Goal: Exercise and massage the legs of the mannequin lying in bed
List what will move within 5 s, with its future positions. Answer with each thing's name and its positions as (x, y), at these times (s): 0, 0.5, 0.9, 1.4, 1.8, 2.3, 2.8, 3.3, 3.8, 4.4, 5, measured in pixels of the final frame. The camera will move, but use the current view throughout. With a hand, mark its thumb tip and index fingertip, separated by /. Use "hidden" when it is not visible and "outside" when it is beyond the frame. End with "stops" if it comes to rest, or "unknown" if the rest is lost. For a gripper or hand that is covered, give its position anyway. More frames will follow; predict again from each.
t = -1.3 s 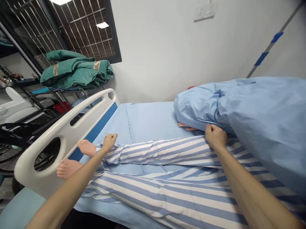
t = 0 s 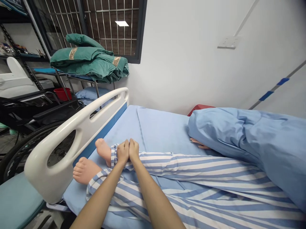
left hand: (127, 139)/(129, 146) (131, 140)/(133, 148) (137, 142)/(138, 151) (141, 141)/(144, 148) (140, 142)/(142, 147) (146, 141)/(148, 150) (161, 132)/(159, 142) (154, 141)/(155, 151) (160, 142)/(160, 151) (166, 137)/(165, 147) (169, 137)/(168, 148)
right hand: (131, 139)/(129, 145) (134, 141)/(132, 148) (140, 137)/(141, 145) (144, 139)/(143, 147) (144, 139)/(143, 146) (149, 138)/(149, 144) (156, 139)/(152, 143) (158, 139)/(156, 147) (164, 137)/(162, 145) (170, 141)/(165, 148) (173, 141)/(169, 150)

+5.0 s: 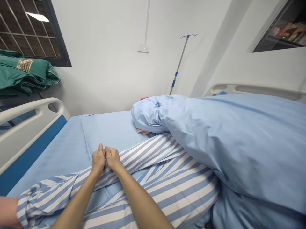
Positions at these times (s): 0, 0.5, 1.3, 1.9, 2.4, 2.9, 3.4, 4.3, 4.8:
left hand: (102, 144)/(103, 157) (109, 146)/(113, 157) (117, 145)/(121, 151) (125, 139)/(128, 147) (126, 140)/(130, 147) (132, 139)/(136, 146) (138, 130)/(140, 139) (147, 131)/(149, 138) (148, 128)/(150, 135)
right hand: (107, 147)/(105, 158) (109, 144)/(109, 154) (118, 141)/(119, 151) (131, 137)/(131, 144) (129, 139)/(129, 146) (134, 134)/(135, 141) (141, 133)/(140, 140) (153, 128)/(146, 132) (151, 129)/(146, 132)

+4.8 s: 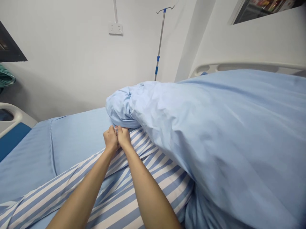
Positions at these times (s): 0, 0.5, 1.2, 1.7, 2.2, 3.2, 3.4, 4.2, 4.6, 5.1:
left hand: (113, 126)/(115, 135) (121, 129)/(122, 136) (123, 123)/(128, 130) (78, 151)/(81, 163) outside outside outside outside/(3, 211) outside (1, 192)/(19, 200)

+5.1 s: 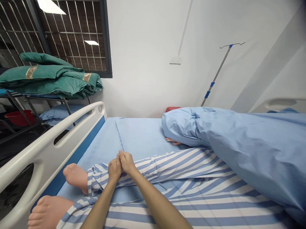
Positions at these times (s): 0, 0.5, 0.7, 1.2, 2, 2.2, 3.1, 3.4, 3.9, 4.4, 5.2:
left hand: (119, 155)/(123, 164) (126, 148)/(128, 159) (127, 152)/(130, 162) (131, 148)/(134, 158) (135, 149)/(138, 159) (135, 145)/(138, 154) (145, 144)/(149, 153) (146, 148)/(150, 157) (151, 143)/(153, 153) (153, 147)/(156, 157) (165, 145)/(168, 154)
right hand: (121, 151)/(120, 161) (131, 150)/(129, 159) (131, 150)/(130, 158) (134, 150)/(131, 158) (138, 149)/(136, 157) (141, 148)/(138, 155) (150, 146)/(149, 153) (149, 145)/(149, 153) (155, 146)/(154, 153) (157, 145)/(157, 153) (169, 142)/(169, 150)

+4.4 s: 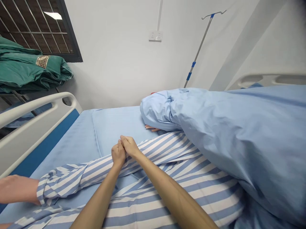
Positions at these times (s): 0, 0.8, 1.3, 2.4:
left hand: (121, 140)/(125, 150) (134, 136)/(138, 145) (138, 130)/(140, 140) (150, 130)/(153, 138)
right hand: (122, 138)/(123, 146) (138, 132)/(137, 141) (143, 131)/(141, 140) (154, 129)/(155, 136)

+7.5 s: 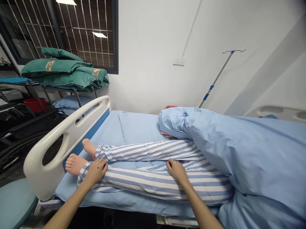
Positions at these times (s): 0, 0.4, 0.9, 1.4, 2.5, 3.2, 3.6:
left hand: (107, 164)/(106, 166) (101, 167)/(103, 165) (97, 171)/(99, 166) (90, 176)/(98, 168) (98, 161)/(98, 162) (106, 165)/(108, 167) (105, 156)/(105, 164)
right hand: (168, 162)/(169, 167) (168, 162)/(169, 167) (163, 168)/(165, 172) (164, 169)/(164, 173) (164, 169)/(164, 173) (104, 163)/(104, 170) (108, 159)/(106, 166)

